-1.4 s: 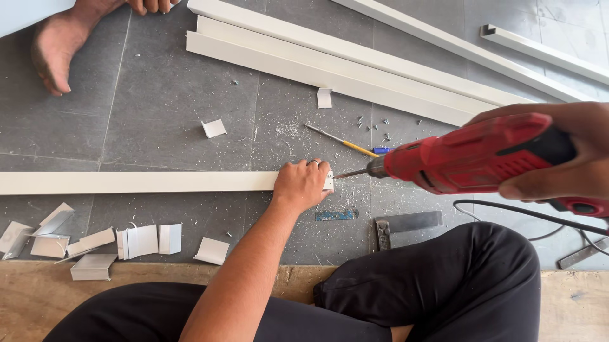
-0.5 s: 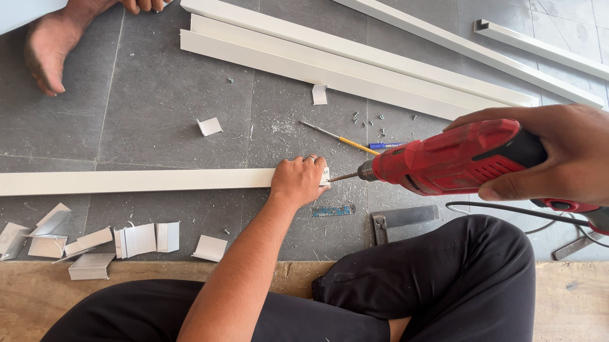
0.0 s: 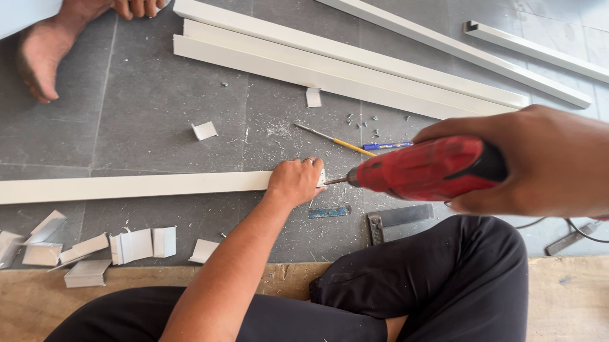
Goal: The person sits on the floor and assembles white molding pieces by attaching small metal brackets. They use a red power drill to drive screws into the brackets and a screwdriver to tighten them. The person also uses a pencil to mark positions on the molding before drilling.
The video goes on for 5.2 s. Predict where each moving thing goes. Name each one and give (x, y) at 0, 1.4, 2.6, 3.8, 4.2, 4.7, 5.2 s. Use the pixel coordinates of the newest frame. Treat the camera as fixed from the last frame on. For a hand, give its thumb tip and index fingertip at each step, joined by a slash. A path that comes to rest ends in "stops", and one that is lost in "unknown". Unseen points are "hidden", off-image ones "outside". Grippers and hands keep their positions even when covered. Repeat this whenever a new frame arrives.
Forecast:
red power drill: (433, 169) (525, 290) (540, 273) (470, 300) (462, 305) (490, 308) (511, 311)
long white molding piece: (160, 186) (251, 249) (221, 233) (151, 240) (144, 239) (159, 241) (159, 241)
left hand: (323, 190)/(310, 169) (398, 248)/(388, 227) (386, 235)/(377, 214) (339, 236)/(327, 215) (335, 236)/(323, 219) (349, 238)/(337, 220) (351, 234)/(341, 219)
right hand: (447, 210)/(421, 140) (574, 337)/(509, 268) outside/(520, 246) outside/(457, 273) outside/(438, 276) outside/(484, 282) outside/(494, 271)

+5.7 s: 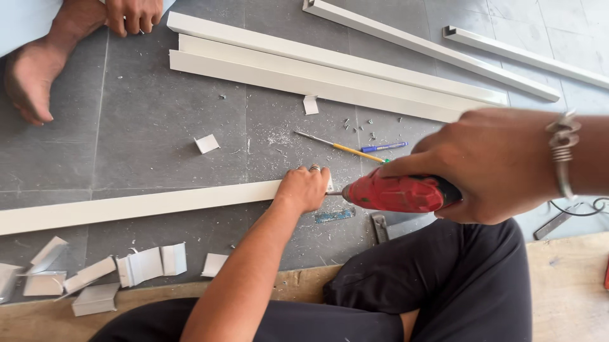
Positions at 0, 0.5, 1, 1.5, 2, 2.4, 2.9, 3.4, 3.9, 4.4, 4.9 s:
red power drill: (400, 193) (511, 173) (458, 199) (456, 219) stops
long white molding piece: (162, 203) (112, 191) (64, 213) (47, 180) (15, 193) (28, 209) (12, 237) outside hidden hidden outside
green-handled screwdriver with yellow shaft: (349, 150) (349, 150) (349, 150) (349, 150) (322, 147) (338, 133) (298, 197) (306, 202) (239, 328) stops
left hand: (318, 187)/(316, 177) (298, 182)/(285, 177) (256, 241)/(258, 206) (257, 194)/(247, 163) (272, 199)/(253, 161) (272, 204)/(260, 175) (267, 208)/(244, 213) (275, 205)/(245, 209) outside/(168, 301) outside (218, 268)/(187, 221)
right hand: (445, 216)/(378, 169) (534, 160)/(518, 170) (473, 183)/(470, 199) (362, 145)/(358, 132) (338, 165)/(335, 149) (335, 154)/(332, 148) (319, 184)/(321, 178) (319, 200)/(320, 193) outside/(316, 290) outside/(309, 271) (329, 295)/(314, 267)

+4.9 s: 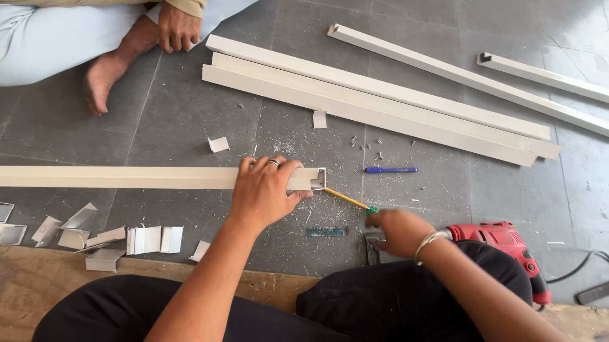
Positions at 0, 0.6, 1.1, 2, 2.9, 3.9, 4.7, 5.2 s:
long white molding piece: (162, 178) (149, 181) (148, 191) (159, 190) (181, 179) (159, 177) outside (217, 134)
dark metal try square: (375, 248) (364, 244) (360, 225) (358, 232) (376, 218) (376, 240) stops
left hand: (313, 196)/(297, 167) (306, 197)/(295, 172) (300, 204)/(295, 186) (302, 203)/(292, 186) (301, 190)/(297, 174) (324, 191)/(320, 164) unknown
right hand: (377, 245)/(368, 225) (368, 245)/(365, 234) (358, 210)/(356, 203) (358, 223)/(356, 227) (363, 214)/(362, 213) (338, 199)/(342, 177) (340, 181)/(350, 148) (362, 214)/(355, 206)

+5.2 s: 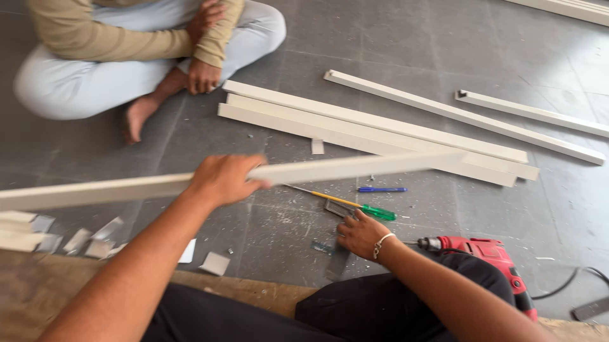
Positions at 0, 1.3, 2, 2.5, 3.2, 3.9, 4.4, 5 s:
long white molding piece: (228, 179) (162, 217) (164, 204) (164, 203) (176, 205) (181, 202) (185, 205) (185, 205)
dark metal try square: (341, 233) (341, 233) (341, 233) (339, 213) (435, 198) stops
small metal screw: hidden hidden hidden hidden hidden (358, 179) (341, 216) (347, 244)
left hand: (272, 186)/(263, 170) (236, 229)/(245, 217) (242, 214)/(250, 202) (258, 231)/(255, 203) (261, 232)/(262, 204) (294, 233)/(293, 205) (343, 221)/(340, 214) (348, 245)/(346, 239)
right hand: (352, 246)/(346, 238) (345, 261)/(342, 253) (337, 265)/(323, 252) (328, 254)/(312, 239) (446, 203)/(469, 207) (360, 185)/(363, 181) (347, 221)/(345, 221) (482, 235)/(488, 237)

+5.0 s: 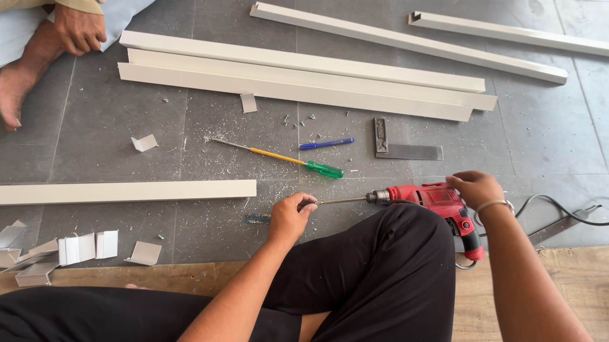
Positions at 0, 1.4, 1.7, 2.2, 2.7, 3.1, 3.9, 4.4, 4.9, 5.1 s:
red power drill: (433, 203) (347, 143) (277, 144) (231, 140) outside outside hidden hidden hidden hidden
long white molding piece: (128, 192) (100, 197) (115, 191) (120, 188) (123, 188) (125, 189) (126, 190) (122, 190) (118, 190) (115, 191)
small metal screw: (315, 203) (266, 174) (266, 178) (268, 178) (264, 177) (266, 176) hidden hidden hidden (265, 180)
left hand: (316, 204)/(314, 199) (264, 210)/(258, 177) (267, 199)/(265, 176) (272, 198)/(273, 174) (273, 196)/(274, 172) (275, 194)/(274, 172) (277, 194)/(274, 178) (279, 194)/(276, 175) (275, 195)/(269, 167) (273, 196)/(268, 173)
right hand: (448, 175)/(455, 175) (381, 165)/(374, 125) (333, 171)/(331, 128) (319, 161)/(333, 131) (259, 176)/(260, 129) (256, 175)/(257, 131) (235, 177)/(242, 145) (260, 170)/(259, 136) (272, 177)/(257, 137) (319, 150)/(312, 122)

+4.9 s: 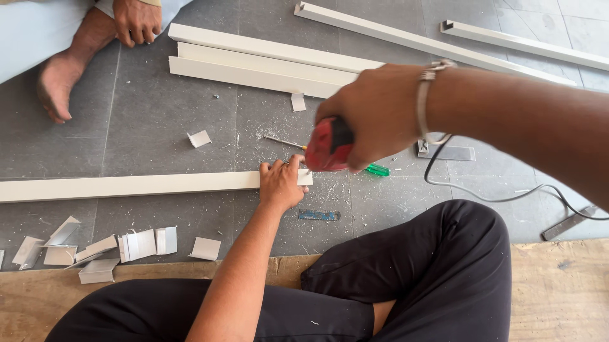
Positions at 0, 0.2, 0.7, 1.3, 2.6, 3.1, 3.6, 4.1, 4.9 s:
red power drill: (331, 145) (388, 125) (437, 184) (380, 233) stops
long white molding piece: (156, 184) (153, 185) (148, 188) (131, 195) (133, 191) (137, 191) stops
green-handled screwdriver with yellow shaft: (325, 154) (325, 154) (325, 154) (313, 168) (287, 222) hidden (182, 308) (289, 203) (341, 177)
left hand: (306, 190)/(301, 162) (304, 191)/(300, 168) (300, 194)/(299, 171) (301, 198)/(294, 180) stops
right hand: (358, 172)/(332, 134) (395, 148)/(377, 122) (431, 171)/(428, 186) (347, 183)/(350, 167) (394, 167)/(373, 163) (333, 182)/(336, 164) (344, 174)/(358, 165) (315, 144)/(317, 122) (354, 124)/(359, 92)

